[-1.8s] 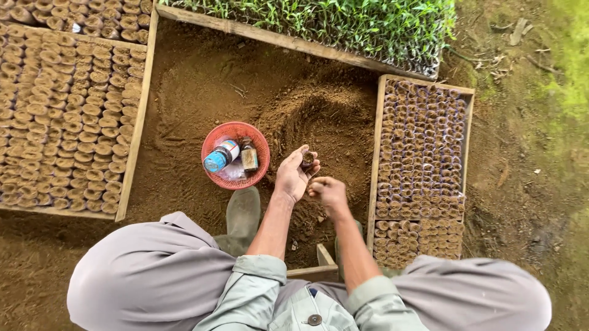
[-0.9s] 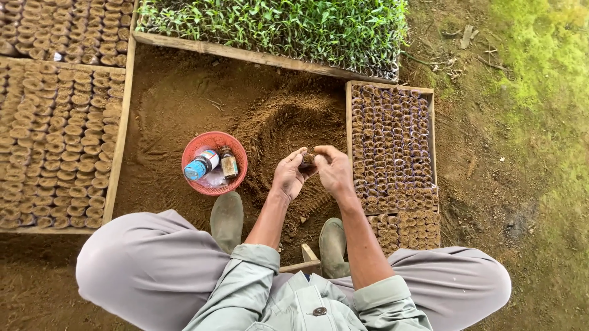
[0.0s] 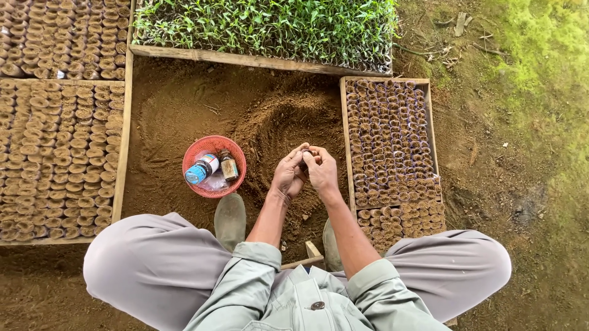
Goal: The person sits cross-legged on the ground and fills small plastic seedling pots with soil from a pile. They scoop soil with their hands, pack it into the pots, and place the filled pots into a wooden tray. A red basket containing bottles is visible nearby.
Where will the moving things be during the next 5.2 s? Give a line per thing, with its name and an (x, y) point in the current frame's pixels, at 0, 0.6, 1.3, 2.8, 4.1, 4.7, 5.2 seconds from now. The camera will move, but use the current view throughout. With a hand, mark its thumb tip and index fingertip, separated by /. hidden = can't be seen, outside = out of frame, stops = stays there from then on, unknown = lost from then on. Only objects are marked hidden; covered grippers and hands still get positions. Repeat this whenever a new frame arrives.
soil-filled plastic seedling pot: (305, 156) (309, 162) (318, 161) (362, 156) (390, 92) (397, 80) hidden
left hand: (300, 151)/(306, 143) (302, 151)/(309, 146) (309, 151)/(312, 144) (360, 150)/(364, 152) (373, 100)/(369, 102) (348, 108)/(346, 108) (327, 145)/(334, 139)
right hand: (303, 152)/(306, 146) (320, 157)/(323, 150) (327, 158)/(326, 170) (363, 156)/(362, 151) (388, 93)/(390, 88) (401, 92)/(397, 91) (342, 132)/(339, 132)

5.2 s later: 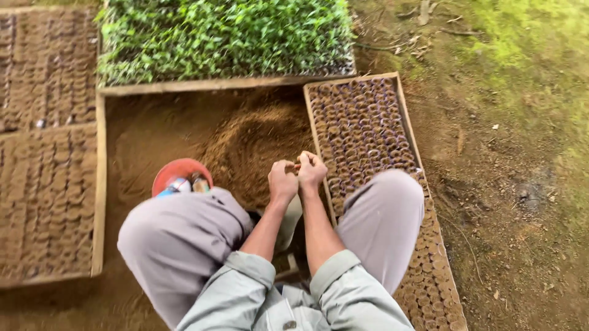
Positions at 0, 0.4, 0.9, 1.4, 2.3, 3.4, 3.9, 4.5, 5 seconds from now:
empty clear plastic seedling pot: hidden hidden hidden hidden (184, 215) (235, 188) stops
left hand: (288, 174)/(294, 166) (261, 198)/(262, 187) (234, 220)/(239, 218) (201, 221)/(201, 219) (189, 234)/(190, 234) (211, 203)/(215, 200) (189, 211)/(185, 208) (191, 214)/(192, 214) (212, 196)/(210, 193)
right hand: (305, 155)/(302, 155) (282, 165)/(280, 164) (250, 201)/(248, 200) (215, 193)/(216, 193) (185, 213)/(186, 214) (237, 192)/(241, 190) (238, 192)/(241, 191) (239, 188)/(239, 191) (238, 186)/(241, 191)

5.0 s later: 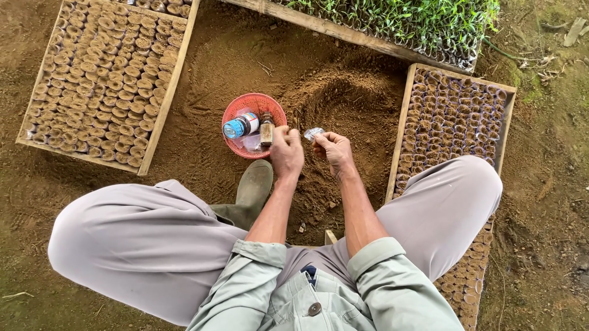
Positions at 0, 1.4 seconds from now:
left hand: (292, 131)/(289, 128) (310, 139)/(305, 142)

